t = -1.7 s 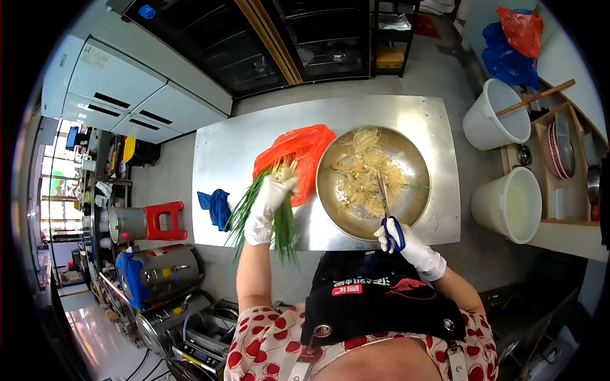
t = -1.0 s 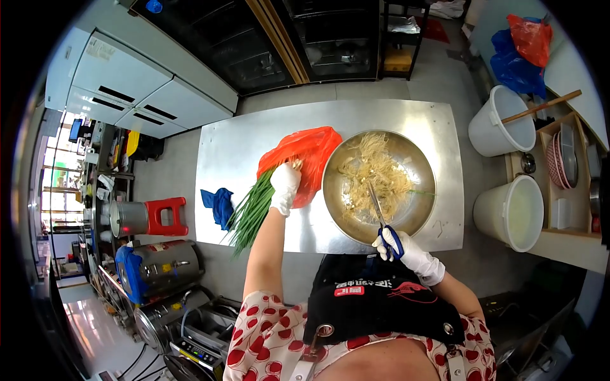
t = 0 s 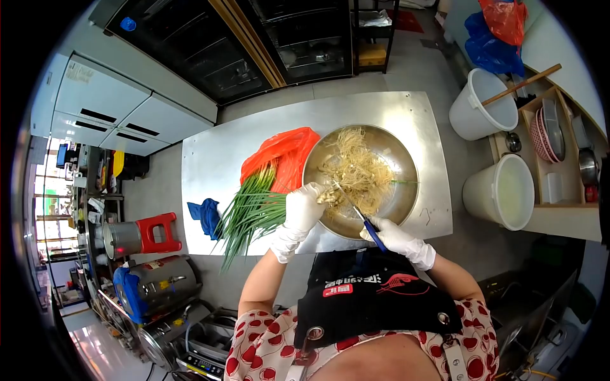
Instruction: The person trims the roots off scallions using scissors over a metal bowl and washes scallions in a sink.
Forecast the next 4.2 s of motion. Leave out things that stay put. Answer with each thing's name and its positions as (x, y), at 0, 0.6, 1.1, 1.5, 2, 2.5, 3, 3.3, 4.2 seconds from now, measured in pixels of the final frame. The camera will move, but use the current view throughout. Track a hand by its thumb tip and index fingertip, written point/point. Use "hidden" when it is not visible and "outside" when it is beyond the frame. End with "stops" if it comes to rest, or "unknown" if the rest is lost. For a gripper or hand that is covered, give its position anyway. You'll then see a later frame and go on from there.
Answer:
blue-handled scissors: (365, 221) (369, 222) (391, 204) (418, 188) stops
bunch of scallions: (280, 205) (286, 208) (302, 213) (328, 184) (383, 182) (403, 196) (403, 206) stops
left hand: (325, 202)/(325, 191) (333, 205)/(332, 195) (327, 188)/(325, 183) (335, 143)/(336, 145) (350, 150)/(352, 134) (369, 168)/(370, 163) (353, 172)/(358, 169) (368, 187)/(370, 183) (366, 183)/(364, 181)
right hand: (359, 234)/(362, 224) (364, 235)/(369, 228) (394, 220)/(406, 214) (359, 213)/(371, 145) (375, 193)/(370, 188) (394, 206)/(386, 198) (395, 215)/(386, 204) (398, 222)/(390, 215) (395, 219)/(392, 203)

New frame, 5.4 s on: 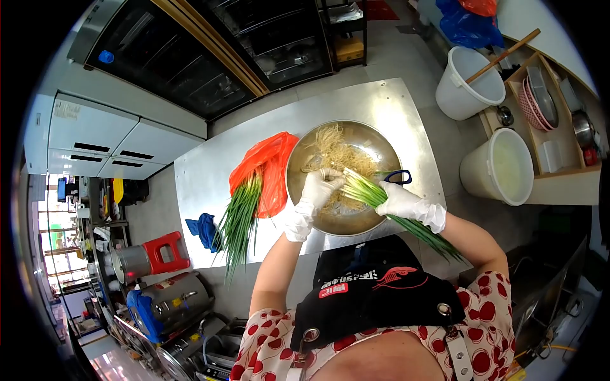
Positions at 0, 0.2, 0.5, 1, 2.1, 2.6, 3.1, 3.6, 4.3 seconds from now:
bunch of scallions: (388, 202) (387, 202) (386, 204) (386, 207) (402, 194) (404, 196) (393, 194) (388, 200) (386, 200)
left hand: (343, 179)/(342, 177) (331, 174)/(328, 173) (349, 183)/(344, 173) (339, 176)/(342, 172) (338, 178)/(337, 171) (334, 177)/(333, 175) (336, 168)/(341, 162) (348, 174)/(350, 170) (335, 169)/(329, 162)
right hand: (380, 210)/(374, 190) (380, 211)/(373, 197) (377, 214)/(371, 204) (379, 219)/(372, 210) (389, 193)/(385, 180) (388, 195)/(383, 182) (383, 205)/(376, 193) (373, 209)/(368, 200) (375, 212)/(372, 207)

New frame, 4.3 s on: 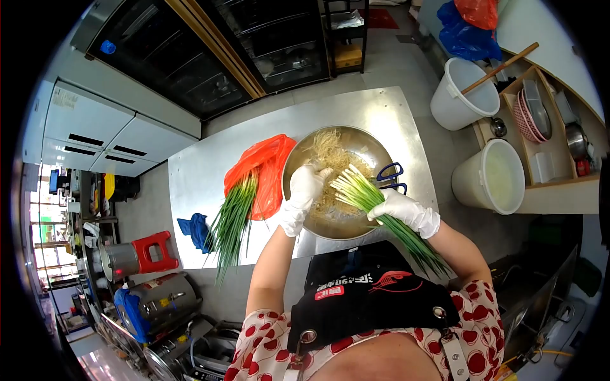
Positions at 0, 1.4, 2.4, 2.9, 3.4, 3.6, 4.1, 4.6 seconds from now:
bunch of scallions: (383, 206) (386, 206) (380, 206) (380, 211) (368, 215) (362, 217) (359, 222) (369, 228)
left hand: (333, 173)/(326, 167) (328, 179)/(328, 176) (329, 181)/(327, 177) (349, 181)/(352, 170) (338, 177)/(342, 174) (338, 182)/(341, 182) (336, 190)/(338, 187) (329, 178)/(332, 176)
right hand: (372, 217)/(369, 212) (375, 214)/(370, 204) (369, 213)/(364, 204) (370, 222)/(364, 209) (359, 227)/(355, 218) (353, 227)/(351, 220) (351, 230)/(352, 223) (360, 234)/(357, 227)

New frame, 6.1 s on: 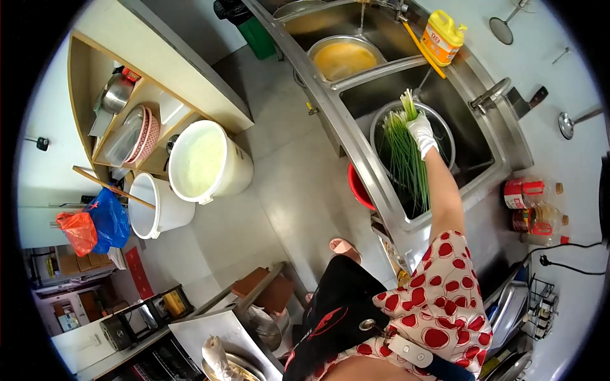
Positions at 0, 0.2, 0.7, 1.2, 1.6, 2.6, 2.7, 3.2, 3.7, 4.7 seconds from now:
blue-handled scissors: (219, 360) (219, 360) (219, 360) (219, 360) (219, 360) (226, 362) (224, 366) (221, 380) outside outside
bunch of scallions: (419, 143) (424, 152) (389, 158) hidden hidden hidden hidden hidden hidden hidden
left hand: (216, 339)/(213, 337) (214, 337)/(210, 333) (214, 379)/(210, 370) outside/(231, 373) outside outside outside outside outside outside
right hand: (403, 120)/(414, 115) (388, 138)/(406, 126) (308, 125)/(309, 119) outside outside (222, 360)/(217, 359) (223, 365)/(216, 362) outside/(226, 379) outside outside

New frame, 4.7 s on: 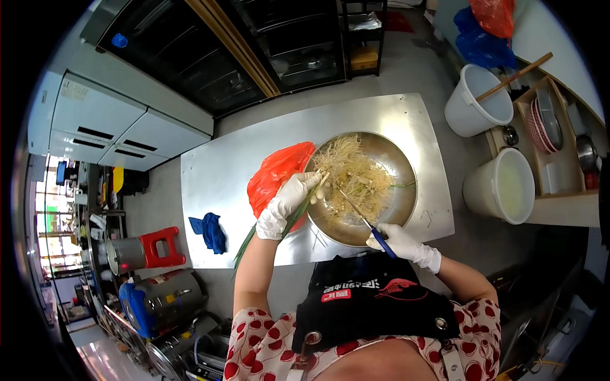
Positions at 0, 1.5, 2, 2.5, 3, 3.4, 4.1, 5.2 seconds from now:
bunch of scallions: (286, 215) (277, 219) (278, 219) (278, 228) (270, 229) (271, 222) (298, 223) (311, 220)
left hand: (320, 175)/(324, 191) (357, 197)/(355, 208) (357, 194)/(351, 210) (313, 216)/(314, 202) (284, 199)/(274, 200) (275, 196)/(275, 196) (328, 203)/(326, 209) (342, 198)/(336, 209)
right hand: (367, 243)/(370, 236) (364, 231)/(367, 240) (372, 229)/(373, 246) (383, 210)/(369, 239) (375, 206)/(361, 232) (365, 224)/(359, 243) (363, 243)/(361, 235) (375, 231)/(374, 248)

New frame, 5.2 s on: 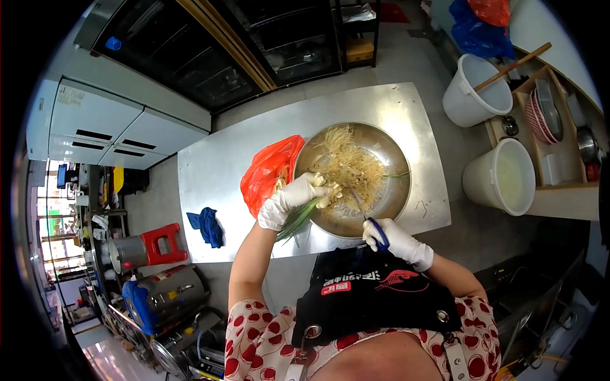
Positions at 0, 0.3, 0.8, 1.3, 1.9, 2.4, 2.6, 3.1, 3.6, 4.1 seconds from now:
blue-handled scissors: (367, 218) (374, 207) (361, 208) (345, 218) (339, 201) (355, 168) (359, 166) (391, 192) (364, 215) (360, 215)
bunch of scallions: (301, 211) (259, 214) (257, 219) (259, 217) (277, 212) (300, 214) (306, 216) (300, 208) (309, 211) (308, 212)
left hand: (331, 188)/(325, 199) (272, 183)/(273, 185) (283, 189)/(274, 190) (269, 188)/(268, 187) (296, 184)/(293, 184) (327, 185)/(323, 186) (331, 191)/(326, 191) (318, 176)/(319, 182) (333, 180)/(332, 181) (336, 182)/(327, 189)
right hand: (366, 221)/(365, 239) (381, 199)/(366, 224) (364, 205)/(357, 227) (347, 223)/(348, 240) (336, 221)/(353, 212) (336, 186)/(347, 176) (341, 181)/(348, 172) (375, 202)/(380, 205) (360, 224)/(366, 236) (354, 223)/(360, 233)

